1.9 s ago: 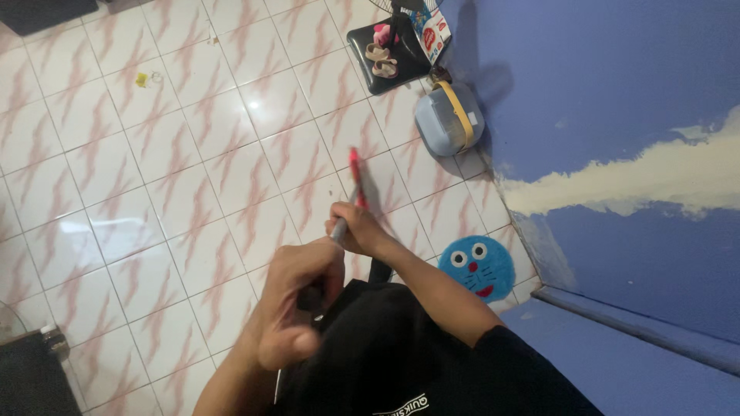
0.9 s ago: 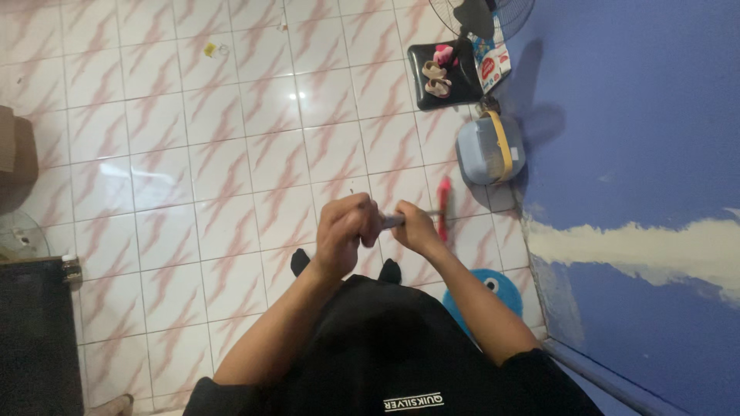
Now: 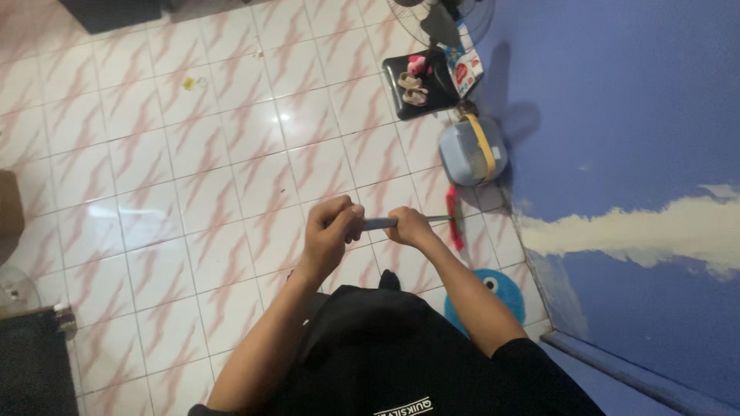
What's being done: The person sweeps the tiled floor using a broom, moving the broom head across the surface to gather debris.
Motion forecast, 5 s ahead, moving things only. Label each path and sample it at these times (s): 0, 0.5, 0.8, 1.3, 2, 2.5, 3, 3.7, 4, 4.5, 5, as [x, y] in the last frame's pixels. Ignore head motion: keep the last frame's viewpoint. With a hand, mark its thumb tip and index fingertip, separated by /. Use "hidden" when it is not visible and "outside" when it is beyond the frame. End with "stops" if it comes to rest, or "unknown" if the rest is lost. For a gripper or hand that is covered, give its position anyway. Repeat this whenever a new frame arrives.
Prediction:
broom with red and green head and grey handle: [444, 218] [403, 182] [514, 201] [512, 206] [439, 196] [422, 157] [260, 117] [318, 121] [238, 112] [312, 148] [222, 102]
left hand: [359, 204]/[352, 228] [443, 241]/[424, 259] [459, 215]/[452, 235] [510, 244]/[494, 257] [474, 245]/[455, 258] [371, 209]/[357, 225] [263, 178]/[251, 179] [281, 108]/[270, 131] [143, 103]/[192, 97] [198, 116]/[214, 143] [177, 99]/[187, 132]
right hand: [387, 225]/[395, 228] [365, 220]/[374, 221] [449, 224]/[451, 224] [462, 236]/[469, 233] [397, 226]/[407, 226] [377, 190]/[387, 188] [280, 167]/[285, 172] [314, 161]/[317, 159] [264, 156]/[262, 155] [294, 171]/[302, 176] [246, 137]/[250, 147]

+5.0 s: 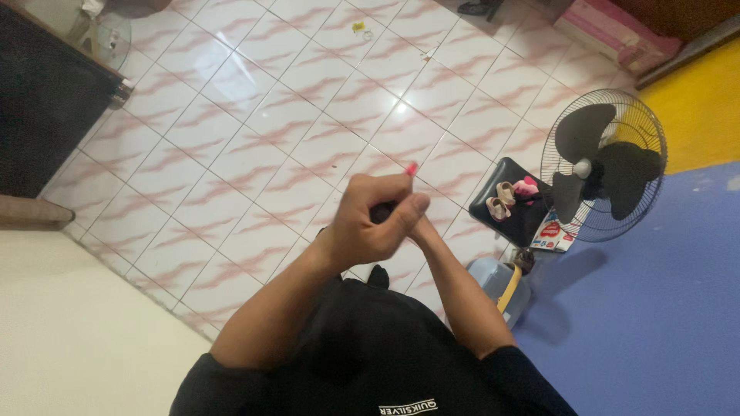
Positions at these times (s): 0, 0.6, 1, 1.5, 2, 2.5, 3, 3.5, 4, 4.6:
broom with red and green head and grey handle: [409, 177] [411, 193] [454, 220] [453, 228] [519, 201] [535, 242] [563, 256] [577, 307] [603, 357] [591, 392]
left hand: [417, 205]/[396, 225] [405, 218]/[386, 234] [409, 247]/[383, 265] [421, 251]/[395, 267] [487, 290]/[479, 282] [549, 370]/[524, 352] [573, 348]/[551, 336] [552, 360]/[535, 340] outside outside
right hand: [385, 188]/[379, 195] [372, 204]/[373, 207] [403, 232]/[411, 237] [391, 237]/[400, 241] [455, 222]/[462, 221] [481, 257]/[477, 258] [497, 261]/[494, 264] [499, 281]/[498, 285] [511, 326]/[510, 327] [517, 353]/[516, 354]

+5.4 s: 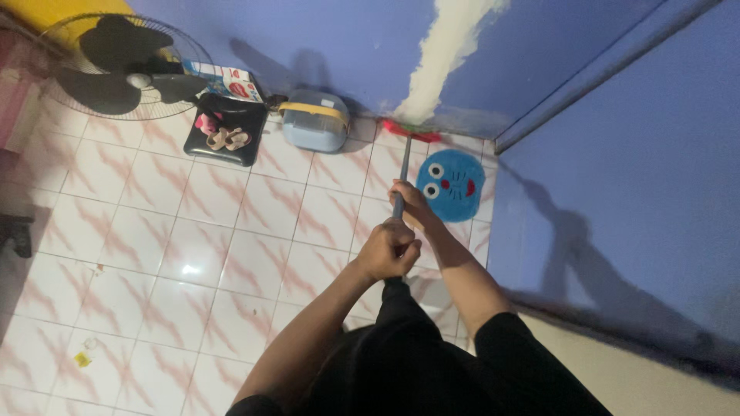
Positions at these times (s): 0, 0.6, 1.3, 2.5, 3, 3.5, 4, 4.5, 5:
broom with red and green head and grey handle: [408, 146] [386, 214] [393, 217] [444, 257] [398, 297] [375, 283] [351, 253] [315, 314] [358, 309]
left hand: [417, 244]/[400, 252] [448, 322]/[413, 333] [440, 296]/[418, 309] [435, 395]/[415, 401] outside [385, 414]/outside [357, 379]/[341, 386] outside [303, 379]/[297, 397]
right hand: [388, 196]/[385, 187] [374, 261]/[379, 259] [380, 259]/[382, 258] [411, 289]/[415, 288] [373, 325]/[380, 321] [363, 319]/[367, 316] [345, 285]/[348, 284] [312, 326]/[318, 322] [331, 332]/[342, 325]

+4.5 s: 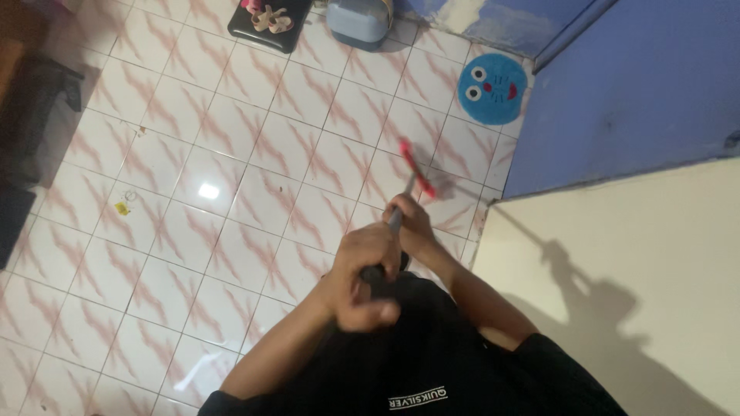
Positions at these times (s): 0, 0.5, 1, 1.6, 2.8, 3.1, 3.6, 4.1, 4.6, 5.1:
broom with red and green head and grey handle: [413, 179] [428, 209] [279, 242] [287, 243] [327, 268] [443, 216] [478, 196] [437, 304] [404, 351] [382, 381]
left hand: [390, 318]/[384, 285] [387, 247]/[378, 264] [298, 347]/[275, 378] [290, 328]/[282, 353] [370, 396]/[339, 411] [401, 297]/[390, 314] [464, 276]/[450, 288] outside [395, 403]/outside outside
right hand: [384, 217]/[389, 214] [387, 241]/[397, 236] [286, 282]/[296, 277] [292, 278]/[299, 274] [326, 293]/[333, 291] [401, 244]/[405, 241] [443, 228]/[441, 233] [395, 300]/[400, 292] [375, 325]/[378, 310] [374, 339]/[378, 332]

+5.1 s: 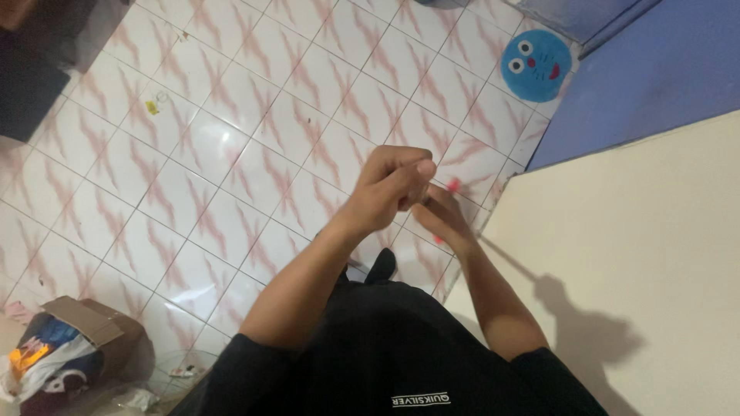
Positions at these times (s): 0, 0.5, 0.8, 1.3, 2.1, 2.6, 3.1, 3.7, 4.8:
broom with red and green head and grey handle: [430, 198] [411, 168] [403, 136] [467, 181] [466, 183] [383, 130] [415, 185] [457, 186] [418, 195]
left hand: [423, 166]/[401, 197] [440, 178]/[418, 200] [437, 161]/[404, 183] [460, 183]/[444, 198] [448, 189]/[436, 202] [413, 154]/[397, 168] [403, 206]/[393, 215] [419, 180]/[405, 180] [373, 142]/[357, 175]
right hand: [411, 199]/[414, 199] [383, 193]/[382, 191] [380, 178]/[383, 174] [423, 193]/[429, 192] [418, 205]/[423, 206] [365, 158]/[367, 169] [386, 199]/[388, 205] [404, 204]/[415, 202] [378, 198]/[384, 201]

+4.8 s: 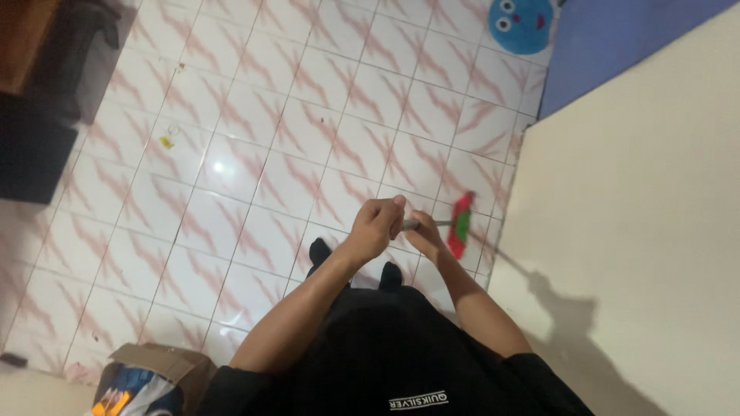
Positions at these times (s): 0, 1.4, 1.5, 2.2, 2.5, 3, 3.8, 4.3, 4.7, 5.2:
broom with red and green head and grey handle: [450, 224] [235, 121] [271, 111] [291, 120] [329, 145] [370, 136] [393, 118] [242, 189] [335, 139] [235, 192]
left hand: [401, 195]/[391, 231] [209, 107]/[219, 153] [220, 106]/[225, 145] [307, 98]/[312, 128] [326, 100]/[329, 121] [352, 125]/[368, 149] [330, 134]/[342, 154] [247, 217]/[255, 245] [278, 185]/[289, 206] [182, 249]/[202, 275]
right hand: [404, 225]/[410, 226] [259, 154]/[263, 162] [283, 147]/[289, 152] [309, 149]/[308, 158] [339, 152]/[335, 149] [345, 177]/[347, 177] [369, 154]/[372, 153] [279, 225]/[286, 217] [334, 176]/[339, 173] [255, 229]/[265, 221]

